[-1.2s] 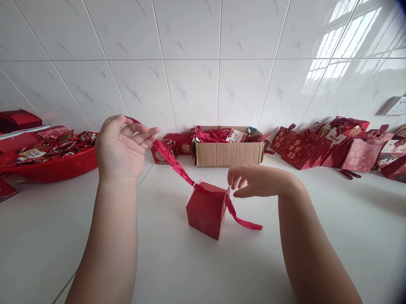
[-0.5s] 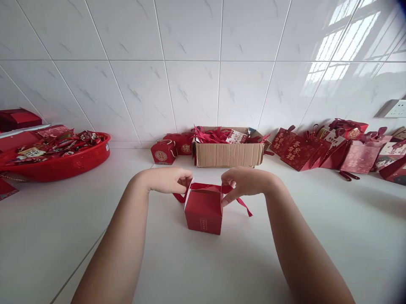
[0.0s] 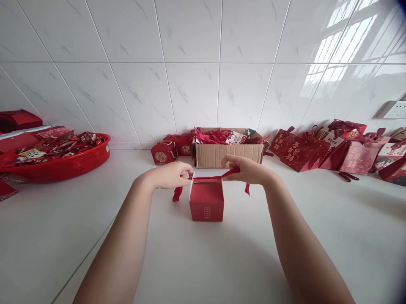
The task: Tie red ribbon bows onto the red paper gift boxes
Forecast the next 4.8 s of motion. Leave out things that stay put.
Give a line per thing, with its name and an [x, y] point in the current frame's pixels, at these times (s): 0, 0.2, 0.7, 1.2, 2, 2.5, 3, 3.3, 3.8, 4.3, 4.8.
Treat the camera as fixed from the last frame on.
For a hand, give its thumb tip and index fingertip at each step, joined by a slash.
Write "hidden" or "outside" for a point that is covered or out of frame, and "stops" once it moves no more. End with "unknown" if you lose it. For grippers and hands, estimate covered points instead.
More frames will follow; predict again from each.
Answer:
red paper gift box: [207, 200] [211, 198] [212, 199] [213, 199] [212, 200] [212, 199] [213, 199] [213, 199] [210, 201] [204, 205] [211, 213]
red satin ribbon: [207, 179] [208, 180] [211, 179] [211, 179] [210, 178] [210, 178] [211, 178] [211, 178] [207, 180] [206, 183] [207, 190]
left hand: [185, 186]/[189, 182] [187, 187]/[186, 188] [194, 187]/[191, 193] [191, 195]/[199, 197] [186, 183]/[180, 188] [174, 178]/[173, 178] [171, 161]/[176, 157] [165, 146]/[173, 143] [165, 135]/[170, 129] [182, 141]/[182, 122] [181, 139]/[188, 131]
right hand: [225, 180]/[225, 173] [224, 176]/[227, 178] [227, 178]/[234, 182] [228, 180]/[234, 185] [232, 174]/[242, 179] [235, 171]/[253, 175] [247, 143]/[247, 153] [255, 133]/[248, 139] [245, 141]/[236, 136] [242, 144]/[234, 136] [245, 141]/[246, 137]

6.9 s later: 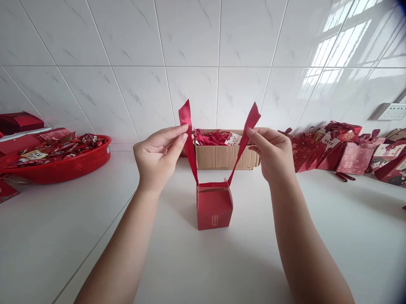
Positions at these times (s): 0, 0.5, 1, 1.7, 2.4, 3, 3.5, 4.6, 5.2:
red satin ribbon: [213, 185] [212, 185] [213, 149] [214, 159] [210, 162] [212, 165] [212, 182] [212, 186] [212, 186]
left hand: [187, 139]/[185, 127] [199, 144]/[188, 117] [212, 154]/[187, 118] [211, 158]/[215, 141] [206, 148]/[206, 138] [193, 153]/[192, 136] [177, 180]/[180, 174] [179, 201]/[182, 199] [172, 197]/[180, 190]
right hand: [250, 131]/[247, 135] [238, 137]/[239, 141] [215, 157]/[211, 159] [220, 154]/[215, 162] [218, 162]/[209, 161] [236, 156]/[236, 162] [249, 177]/[249, 180] [250, 194]/[254, 193] [254, 194]/[255, 194]

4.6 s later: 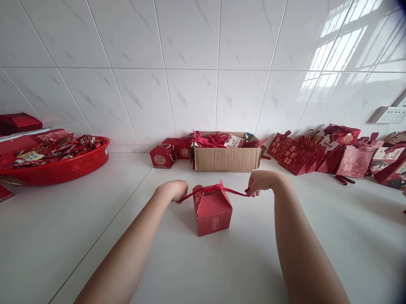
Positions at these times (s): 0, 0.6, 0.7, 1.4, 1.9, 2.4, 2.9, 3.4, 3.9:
red satin ribbon: [211, 188] [210, 189] [210, 189] [211, 189] [210, 190] [211, 193] [210, 193] [210, 196] [212, 198]
left hand: [177, 204]/[181, 202] [170, 200]/[179, 192] [165, 198]/[174, 191] [180, 188]/[180, 190] [202, 200]/[195, 184] [203, 201]/[199, 194] [205, 203]/[206, 202] [206, 205]/[207, 202] [205, 209]/[197, 214]
right hand: [249, 197]/[253, 196] [254, 197]/[255, 197] [257, 197]/[258, 197] [250, 182]/[245, 173] [228, 191]/[219, 188] [231, 191]/[232, 204] [226, 197]/[234, 210] [224, 200]/[232, 211] unknown

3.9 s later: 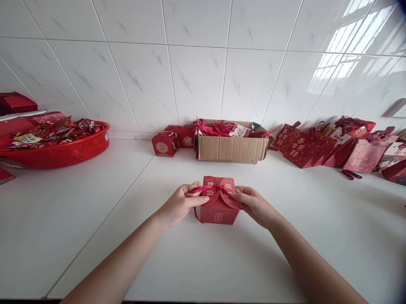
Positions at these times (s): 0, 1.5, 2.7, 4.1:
left hand: [210, 198]/[202, 203] [209, 192]/[207, 192] [210, 192]/[210, 192] [204, 184]/[201, 190]

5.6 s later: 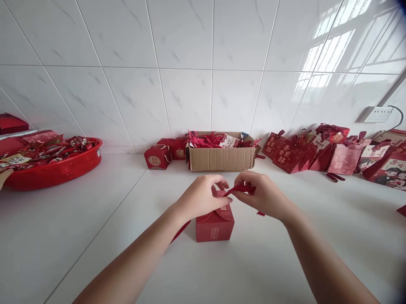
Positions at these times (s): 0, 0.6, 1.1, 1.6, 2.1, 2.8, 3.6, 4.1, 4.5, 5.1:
red satin ribbon: [230, 192] [230, 193] [222, 188] [224, 193] [219, 193] [216, 193] [215, 195] [213, 200] [213, 198] [214, 196]
left hand: [231, 198]/[228, 192] [219, 192]/[218, 193] [215, 187]/[218, 188] [218, 188]/[219, 188] [213, 185]/[211, 191] [221, 197]/[220, 192] [217, 188]/[210, 191] [204, 205]/[198, 208] [200, 200]/[204, 200] [207, 192]/[204, 190]
right hand: [237, 193]/[242, 194] [238, 197]/[248, 200] [231, 195]/[242, 207] [226, 197]/[227, 202] [219, 198]/[214, 199] [217, 197]/[216, 203] [218, 197]/[217, 199] [218, 199]/[221, 203] [219, 201]/[216, 202] [219, 200]/[214, 202]

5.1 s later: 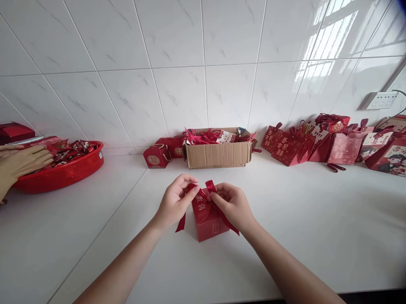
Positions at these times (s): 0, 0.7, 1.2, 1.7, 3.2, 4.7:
left hand: [199, 186]/[197, 185] [216, 187]/[224, 183] [216, 184]/[220, 171] [201, 174]/[198, 187] [208, 193]/[207, 193] [206, 193]/[202, 194]
right hand: [212, 194]/[208, 196] [212, 198]/[209, 208] [209, 193]/[212, 208] [209, 193]/[212, 208] [210, 189]/[217, 188] [209, 196]/[209, 208]

